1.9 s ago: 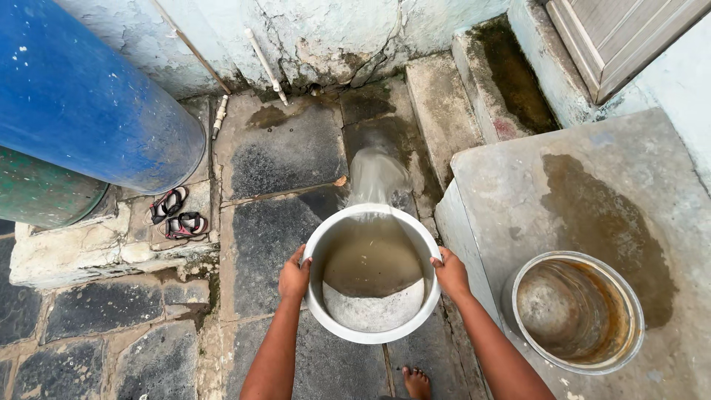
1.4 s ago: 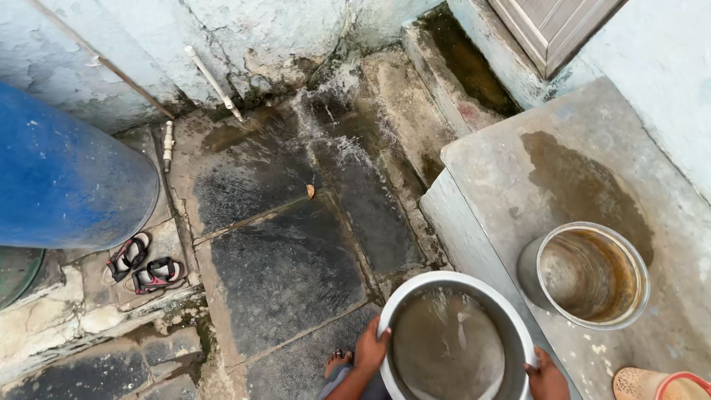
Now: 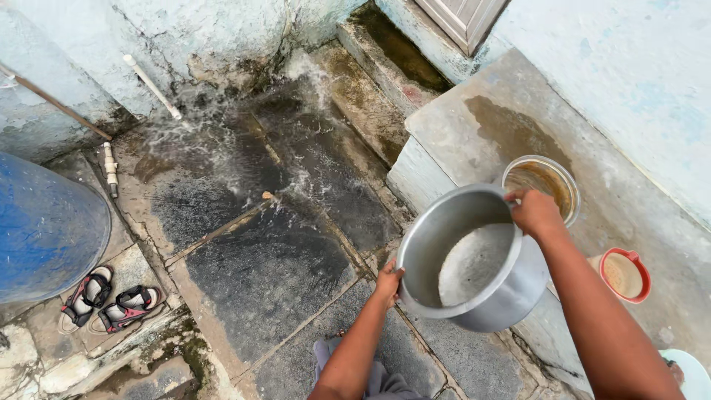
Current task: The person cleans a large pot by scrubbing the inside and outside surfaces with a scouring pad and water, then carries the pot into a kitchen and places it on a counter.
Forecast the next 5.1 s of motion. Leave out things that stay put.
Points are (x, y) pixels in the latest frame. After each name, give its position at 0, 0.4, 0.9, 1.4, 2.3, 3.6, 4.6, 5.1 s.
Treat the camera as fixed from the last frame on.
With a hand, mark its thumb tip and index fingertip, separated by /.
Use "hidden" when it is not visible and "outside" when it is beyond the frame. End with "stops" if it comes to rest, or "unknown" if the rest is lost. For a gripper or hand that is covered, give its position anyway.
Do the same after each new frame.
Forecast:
large aluminium pot with blackened base: (472, 258) (512, 399) (554, 392) (557, 294) (641, 272) (666, 281) stops
peach plastic mug with red rim: (620, 274) (620, 274) (620, 274) (620, 274) outside outside outside outside
left hand: (402, 270)/(403, 261) (448, 380)/(439, 373) (488, 383)/(479, 381) (493, 321)/(481, 319) (588, 292)/(581, 294) outside outside outside
right hand: (517, 209)/(505, 201) outside outside (639, 390)/(644, 376) outside outside outside outside

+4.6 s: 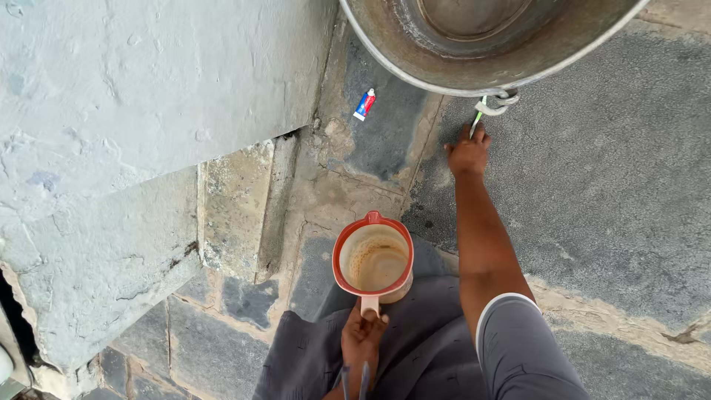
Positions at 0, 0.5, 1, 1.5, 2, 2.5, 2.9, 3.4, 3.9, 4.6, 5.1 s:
peach plastic mug with red rim: (374, 260) (388, 279) outside hidden outside outside outside outside outside outside outside
green and white toothbrush: (479, 116) (498, 277) hidden hidden hidden hidden hidden hidden hidden hidden hidden
left hand: (386, 317)/(373, 291) (394, 329)/(372, 290) outside outside outside outside outside outside outside outside outside
right hand: (446, 144)/(468, 122) (472, 274)/(484, 262) unknown

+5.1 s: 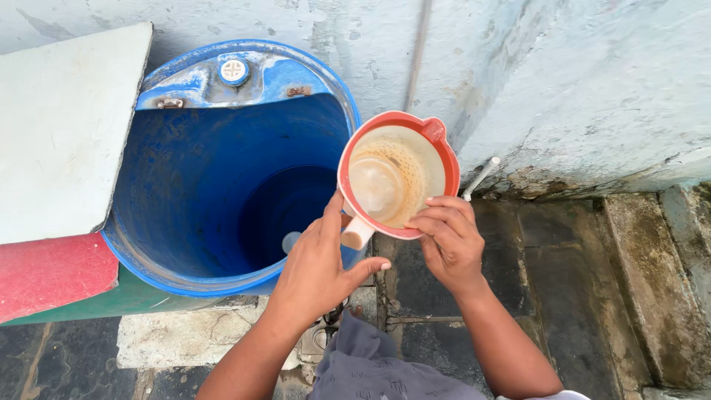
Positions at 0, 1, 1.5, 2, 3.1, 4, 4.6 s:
peach plastic mug with red rim: (397, 176) (305, 245) (299, 274) (327, 242) (256, 200) outside outside
left hand: (387, 267)/(345, 189) (313, 244)/(313, 241) (318, 271)/(310, 263) (339, 242)/(327, 248) (215, 218)/(211, 192) outside outside
right hand: (416, 228)/(414, 223) (307, 181)/(303, 171) (291, 170)/(285, 157) (272, 162)/(268, 149) (377, 199)/(354, 180) outside outside

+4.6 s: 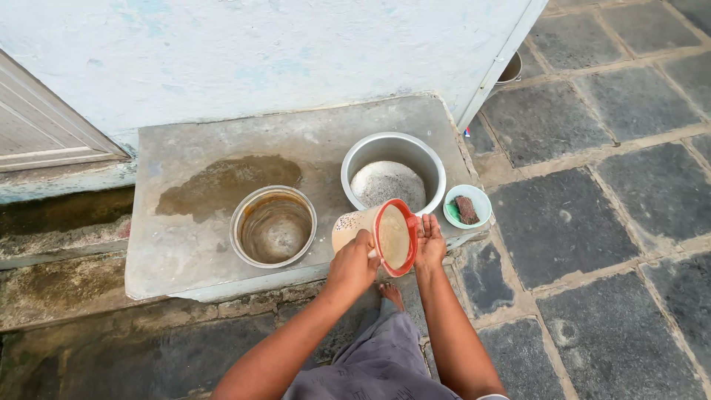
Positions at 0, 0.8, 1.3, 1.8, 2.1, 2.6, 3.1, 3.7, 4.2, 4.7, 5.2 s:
large aluminium pot with blackened base: (392, 178) (392, 178) (393, 180) (395, 173) (388, 171) (397, 163) (396, 165) (395, 175) (396, 162) (395, 168) (400, 168)
peach plastic mug with red rim: (380, 237) (366, 193) (344, 170) (317, 168) (327, 177) stops
left hand: (378, 258)/(368, 244) (375, 211)/(362, 206) (341, 194)/(332, 194) (323, 179)/(317, 187) (376, 183)/(350, 177) (373, 181)/(374, 153) (375, 178)/(367, 157) (370, 175)/(367, 150) (374, 170)/(371, 146) (369, 160)/(366, 154) (378, 186)/(374, 157)
right hand: (439, 222)/(431, 212) (385, 192)/(392, 201) (383, 214)/(381, 207) (394, 216)/(389, 211) (375, 198)/(371, 191) (409, 183)/(400, 173) (364, 224)/(367, 231) (401, 217)/(389, 220) (398, 170)/(384, 163) (373, 170)/(360, 177) (402, 175)/(395, 172)

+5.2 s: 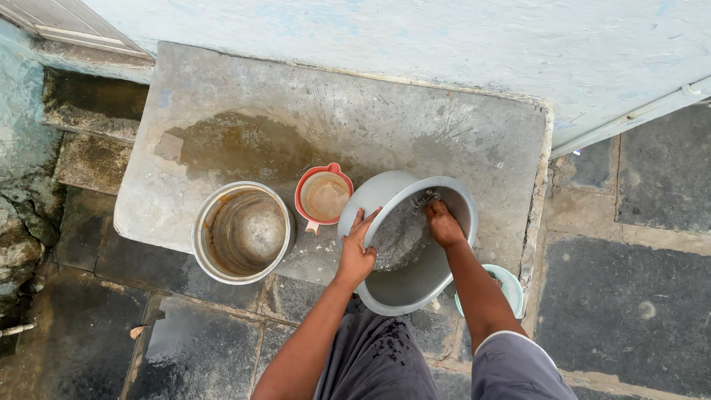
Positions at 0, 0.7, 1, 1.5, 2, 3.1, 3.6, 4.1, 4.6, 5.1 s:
large aluminium pot with blackened base: (408, 242) (371, 296) (337, 367) outside outside outside (136, 388) (152, 363) (162, 325) (160, 326)
peach plastic mug with red rim: (324, 196) (324, 196) (324, 196) (324, 196) (324, 196) (324, 196) (324, 196) (327, 202) (335, 267) outside
left hand: (368, 253)/(379, 214) (320, 302)/(317, 270) (291, 364)/(287, 332) outside/(216, 392) outside outside outside (134, 360)/(135, 364) (148, 321)/(148, 318) (156, 320)/(157, 314)
right hand: (432, 217)/(425, 208) (329, 356)/(322, 324) outside outside outside outside (279, 347)/(277, 330) (314, 228)/(320, 203) (339, 282)/(334, 274) outside

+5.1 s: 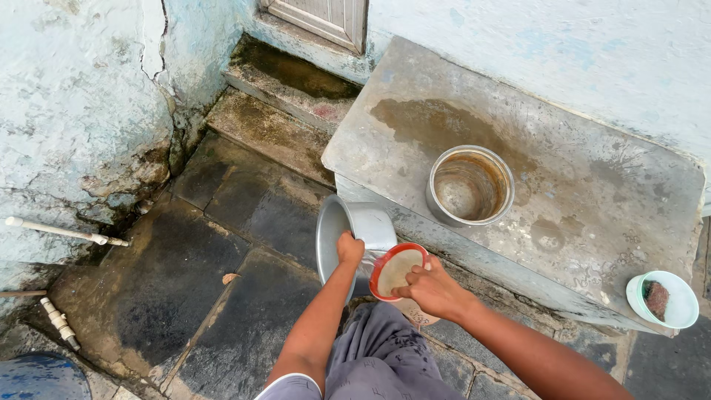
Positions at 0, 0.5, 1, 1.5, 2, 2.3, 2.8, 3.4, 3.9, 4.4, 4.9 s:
large aluminium pot with blackened base: (355, 247) (314, 242) (342, 256) (355, 263) (371, 266) (342, 218) (305, 200) (356, 197) (534, 267) outside outside
peach plastic mug with red rim: (403, 278) (447, 312) (390, 297) (540, 245) (537, 239) stops
left hand: (357, 240)/(354, 236) (322, 229)/(311, 227) (342, 282)/(342, 283) (339, 281)/(347, 272) (307, 251)/(308, 247) (245, 242)/(260, 242) (232, 257)/(236, 245) (293, 249)/(294, 238) (431, 269)/(444, 264) (613, 370)/(618, 372) outside/(668, 397)
right hand: (414, 291)/(394, 294) (453, 309)/(434, 305) (385, 315)/(375, 318) (533, 259)/(529, 254) (430, 244)/(427, 242) (362, 220)/(352, 218) (347, 209)/(335, 208) (430, 244)/(413, 240) (598, 338)/(585, 316) outside outside

